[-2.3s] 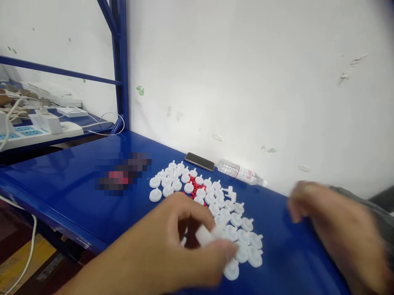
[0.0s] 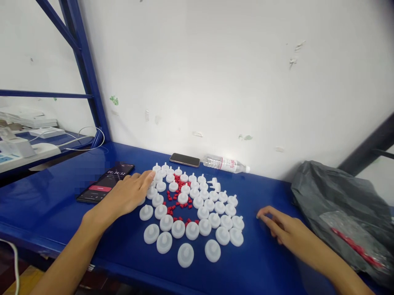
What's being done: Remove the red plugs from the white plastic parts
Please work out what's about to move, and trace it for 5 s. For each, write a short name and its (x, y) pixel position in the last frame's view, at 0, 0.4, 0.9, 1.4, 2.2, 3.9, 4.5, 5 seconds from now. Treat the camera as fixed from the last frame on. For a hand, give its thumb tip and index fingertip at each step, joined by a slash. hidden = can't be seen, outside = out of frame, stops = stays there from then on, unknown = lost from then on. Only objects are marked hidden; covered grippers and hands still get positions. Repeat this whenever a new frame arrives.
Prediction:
white plastic nozzle cap: (212, 251) (212, 251) (212, 251) (212, 251) (212, 251) (212, 251) (212, 252) (208, 225)
small red plug: hidden hidden hidden hidden hidden hidden (179, 192) (190, 206)
left hand: (150, 175)/(152, 174) (150, 174)/(153, 175) (149, 176)/(153, 175) (150, 175)/(152, 177) (151, 177)/(152, 173) (167, 202)/(170, 210) (176, 191)/(180, 192) (187, 207)/(194, 206)
right hand: (262, 216)/(258, 219) (261, 216)/(258, 220) (262, 215)/(258, 219) (262, 216)/(259, 220) (261, 215)/(258, 219) (262, 212)/(259, 216) (218, 252)/(210, 249) (215, 224)/(216, 231)

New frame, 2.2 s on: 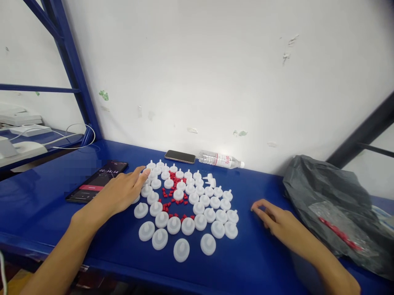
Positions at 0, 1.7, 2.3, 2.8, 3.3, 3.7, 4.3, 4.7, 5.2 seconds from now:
white plastic nozzle cap: (208, 244) (208, 244) (207, 245) (202, 220) (202, 213) (201, 212) (203, 204) (202, 203) (208, 208)
small red plug: hidden hidden (173, 189) (185, 202) (192, 211) (192, 212) hidden hidden hidden
left hand: (144, 175)/(146, 171) (161, 199)/(165, 207) (170, 188)/(174, 189) (181, 203)/(188, 202) (192, 213)/(205, 206) (190, 208)/(204, 207) (191, 207)/(201, 206) (194, 212)/(211, 212) (197, 218)/(213, 202)
right hand: (254, 208)/(251, 212) (255, 205)/(252, 209) (212, 246)/(205, 243) (209, 219)/(210, 225) (199, 219)/(197, 208) (201, 221)/(198, 194) (206, 218)/(203, 185) (197, 219)/(197, 187) (201, 223)/(204, 195)

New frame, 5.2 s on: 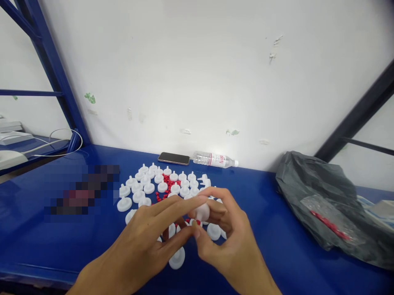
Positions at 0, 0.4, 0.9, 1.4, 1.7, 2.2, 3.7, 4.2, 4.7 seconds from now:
white plastic nozzle cap: (202, 212) (258, 201) (250, 209) stops
white plastic nozzle cap: (183, 231) (183, 231) (184, 230) (209, 232) (233, 220) (230, 222) (218, 227) (212, 228) (212, 229)
small red plug: hidden hidden hidden hidden hidden (187, 220) (188, 212) (194, 221) (197, 225)
left hand: (191, 223)/(206, 206) (185, 218)/(193, 221) (184, 223)/(184, 232) (198, 223)/(205, 227) (187, 218)/(191, 219) (179, 219)/(181, 227) (186, 213)/(188, 215) (191, 218)/(193, 224) (193, 221)/(196, 230)
right hand: (195, 228)/(197, 198) (251, 189)/(252, 193) (257, 199)/(253, 200) (204, 239)/(201, 215) (226, 224)/(225, 210) (224, 226)/(221, 214) (210, 230)/(205, 222) (204, 233)/(198, 223) (203, 238)/(195, 229)

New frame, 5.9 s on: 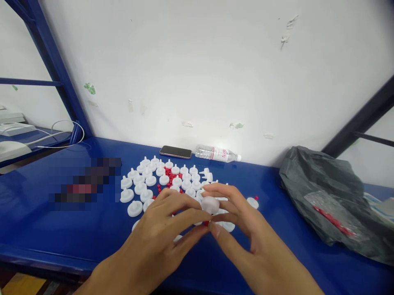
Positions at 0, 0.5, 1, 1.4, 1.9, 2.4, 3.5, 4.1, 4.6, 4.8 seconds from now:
white plastic nozzle cap: (210, 206) (204, 218) (199, 230) (202, 223) (275, 213) (267, 213) (268, 210) stops
white plastic nozzle cap: (179, 245) (179, 245) (179, 245) (179, 245) (180, 251) (185, 241) (223, 212) (217, 214) (213, 212) (211, 213)
small red plug: (206, 223) (209, 240) (200, 252) (208, 244) (273, 201) (272, 208) stops
left hand: (203, 220)/(215, 217) (208, 239)/(210, 213) (205, 262)/(213, 236) (211, 242)/(216, 211) (172, 269)/(184, 263) (179, 236)/(183, 247) (174, 218)/(180, 217) (173, 212)/(176, 215) (188, 209)/(194, 207) (191, 209)/(200, 208)
right hand: (216, 224)/(205, 192) (195, 260)/(189, 204) (180, 284)/(183, 228) (188, 266)/(187, 250) (265, 205)/(266, 204) (270, 207)/(270, 203) (219, 221)/(213, 198) (215, 222)/(208, 200) (212, 220)/(205, 197) (210, 222)/(204, 200)

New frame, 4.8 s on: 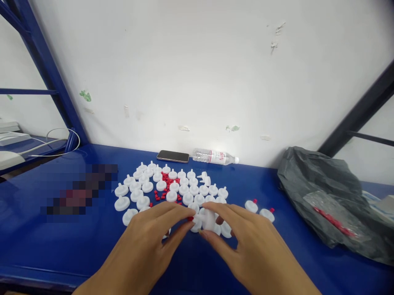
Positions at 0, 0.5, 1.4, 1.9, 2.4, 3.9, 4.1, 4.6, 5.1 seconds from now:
white plastic nozzle cap: (207, 220) (204, 222) (198, 240) (291, 214) (278, 213) stops
white plastic nozzle cap: hidden hidden (153, 246) (153, 246) (160, 247) (215, 226) (211, 228) (208, 226) (200, 225)
small red plug: (190, 218) (198, 233) (198, 254) (293, 205) (284, 208) stops
small red plug: hidden hidden hidden hidden hidden hidden (189, 215) (197, 222) (193, 229)
left hand: (187, 217)/(197, 216) (200, 234)/(202, 215) (205, 256)/(204, 194) (144, 235)/(151, 226) (155, 236)/(161, 243) (174, 210)/(177, 214) (186, 214)/(187, 217) (195, 219)/(195, 222) (200, 235)/(210, 198)
right hand: (208, 230)/(201, 206) (208, 229)/(191, 206) (206, 234)/(185, 228) (286, 205)/(291, 207) (288, 199)/(286, 197) (206, 233)/(203, 215) (201, 239)/(198, 223) (196, 242)/(193, 221) (189, 243)/(186, 218)

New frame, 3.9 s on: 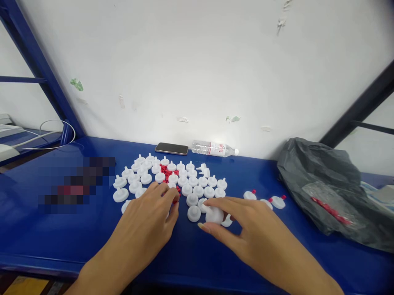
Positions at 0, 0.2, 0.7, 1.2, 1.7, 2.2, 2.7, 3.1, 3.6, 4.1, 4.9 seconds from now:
white plastic nozzle cap: (214, 216) (209, 218) (206, 216) (197, 215) (213, 205) (273, 184) hidden hidden hidden (270, 196) (270, 196)
white plastic nozzle cap: (194, 214) (194, 214) hidden hidden hidden (196, 213) (196, 206) (214, 193) (220, 188) (202, 203) (194, 212)
small red plug: hidden (187, 206) (195, 211) (191, 219) (214, 206) (279, 178) hidden hidden hidden (276, 191) (276, 191)
left hand: (172, 201)/(176, 204) (184, 205)/(185, 208) (194, 209)/(193, 212) (198, 225)/(209, 188) (198, 199)/(205, 191) (194, 210)/(201, 210) (190, 204)/(193, 206) (180, 193)/(183, 185) (169, 202)/(168, 208) (182, 190)/(189, 185) (198, 217)/(214, 202)
right hand: (205, 222)/(201, 205) (199, 228)/(197, 212) (194, 231)/(191, 211) (186, 232)/(184, 208) (209, 209)/(200, 202) (271, 181)/(270, 179) (251, 185)/(247, 174) (214, 200)/(213, 184) (221, 195)/(220, 177) (201, 208)/(202, 198) (192, 220)/(191, 212)

